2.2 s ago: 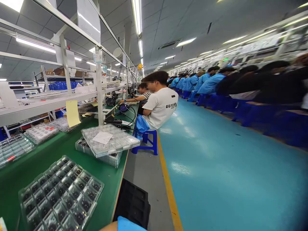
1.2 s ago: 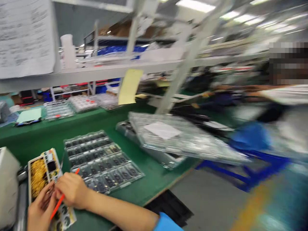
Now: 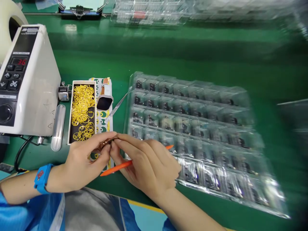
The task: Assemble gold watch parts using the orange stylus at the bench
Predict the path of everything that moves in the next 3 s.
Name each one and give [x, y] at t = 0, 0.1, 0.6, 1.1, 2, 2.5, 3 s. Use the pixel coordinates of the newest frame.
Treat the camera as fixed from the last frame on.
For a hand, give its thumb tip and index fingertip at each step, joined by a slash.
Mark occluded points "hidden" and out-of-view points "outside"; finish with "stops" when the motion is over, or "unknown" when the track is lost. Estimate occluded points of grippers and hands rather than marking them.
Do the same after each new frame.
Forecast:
orange stylus: [137, 160] [137, 161] [138, 160] [163, 166] [147, 164] [149, 163] [150, 163]
gold watch case: [103, 145] [103, 145] [103, 145] [100, 146] [111, 151] [112, 153] [113, 154]
left hand: [107, 147]/[118, 135] [107, 146]/[118, 135] [107, 145]/[117, 135] [109, 144]/[104, 141] [107, 144]/[118, 138] outside/[29, 144] outside
right hand: [114, 143]/[111, 142] [115, 143]/[111, 143] [114, 141]/[112, 143] [131, 140]/[124, 144] [119, 148]/[120, 163] unknown

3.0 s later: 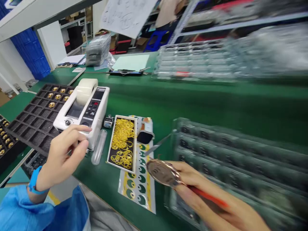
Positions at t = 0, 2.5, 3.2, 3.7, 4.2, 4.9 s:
orange stylus: [205, 195] [194, 101] [223, 165] [256, 197] [180, 199] [199, 199]
gold watch case: [163, 173] hidden [186, 105] stops
gold watch case: [51, 105] [51, 105] [51, 86] [143, 142] [145, 147] [152, 154]
left hand: [86, 144]/[88, 155] [44, 112]/[47, 113] [51, 91]/[47, 89] [142, 144]/[144, 130] [137, 149]/[149, 136] [148, 157]/[156, 145]
right hand: [173, 184]/[162, 186] [159, 96]/[165, 104] [205, 147]/[182, 152] [198, 168]/[182, 170] [170, 188]/[148, 177] [171, 172]/[157, 164]

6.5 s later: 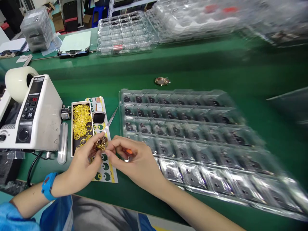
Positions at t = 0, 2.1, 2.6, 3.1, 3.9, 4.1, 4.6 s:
orange stylus: [129, 152] hidden [132, 149] [143, 163] [130, 145] [128, 144] [117, 146]
gold watch case: [101, 144] [92, 141] [92, 141] [95, 143] [103, 146] [103, 146] [100, 145]
small dark watch module: hidden hidden [103, 153] [114, 144] [104, 147] [104, 146] [101, 146]
left hand: [100, 153]/[105, 134] [105, 157]/[110, 151] [102, 152]/[99, 157] [96, 147]/[102, 130] [101, 153]/[105, 132] [100, 153]/[105, 133] [106, 149]/[105, 137]

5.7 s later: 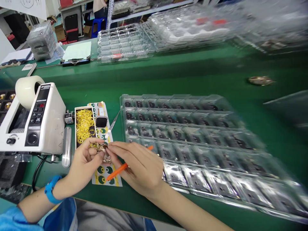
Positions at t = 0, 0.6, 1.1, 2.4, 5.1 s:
orange stylus: [129, 164] [125, 165] [124, 164] [126, 183] outside
gold watch case: [100, 149] [100, 152] [100, 152] [95, 157] outside
left hand: [110, 151]/[104, 145] [105, 156]/[107, 149] [107, 157]/[106, 148] [104, 162]/[100, 158] [67, 219]/outside
right hand: [109, 150]/[107, 149] [109, 153]/[107, 152] [107, 153]/[107, 152] [108, 160]/[108, 169] unknown

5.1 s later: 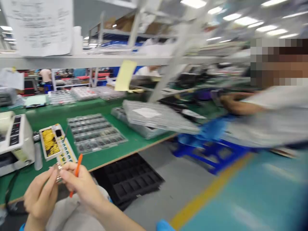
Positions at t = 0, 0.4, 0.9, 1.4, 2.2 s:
orange stylus: [76, 175] [65, 167] hidden hidden [82, 152]
gold watch case: [59, 172] [53, 169] hidden hidden [73, 159]
left hand: [49, 177]/[58, 174] [48, 173]/[45, 166] [10, 163]/[19, 169] [22, 149]/[24, 154] [72, 161]/[70, 170]

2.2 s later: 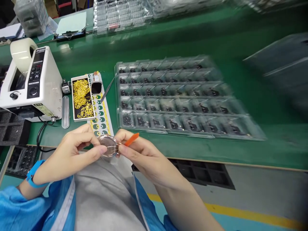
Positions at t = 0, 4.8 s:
orange stylus: [130, 141] [116, 98]
left hand: [104, 146]/[98, 158] [15, 99]/[14, 103]
right hand: [119, 145]/[115, 151] [109, 102]/[116, 107]

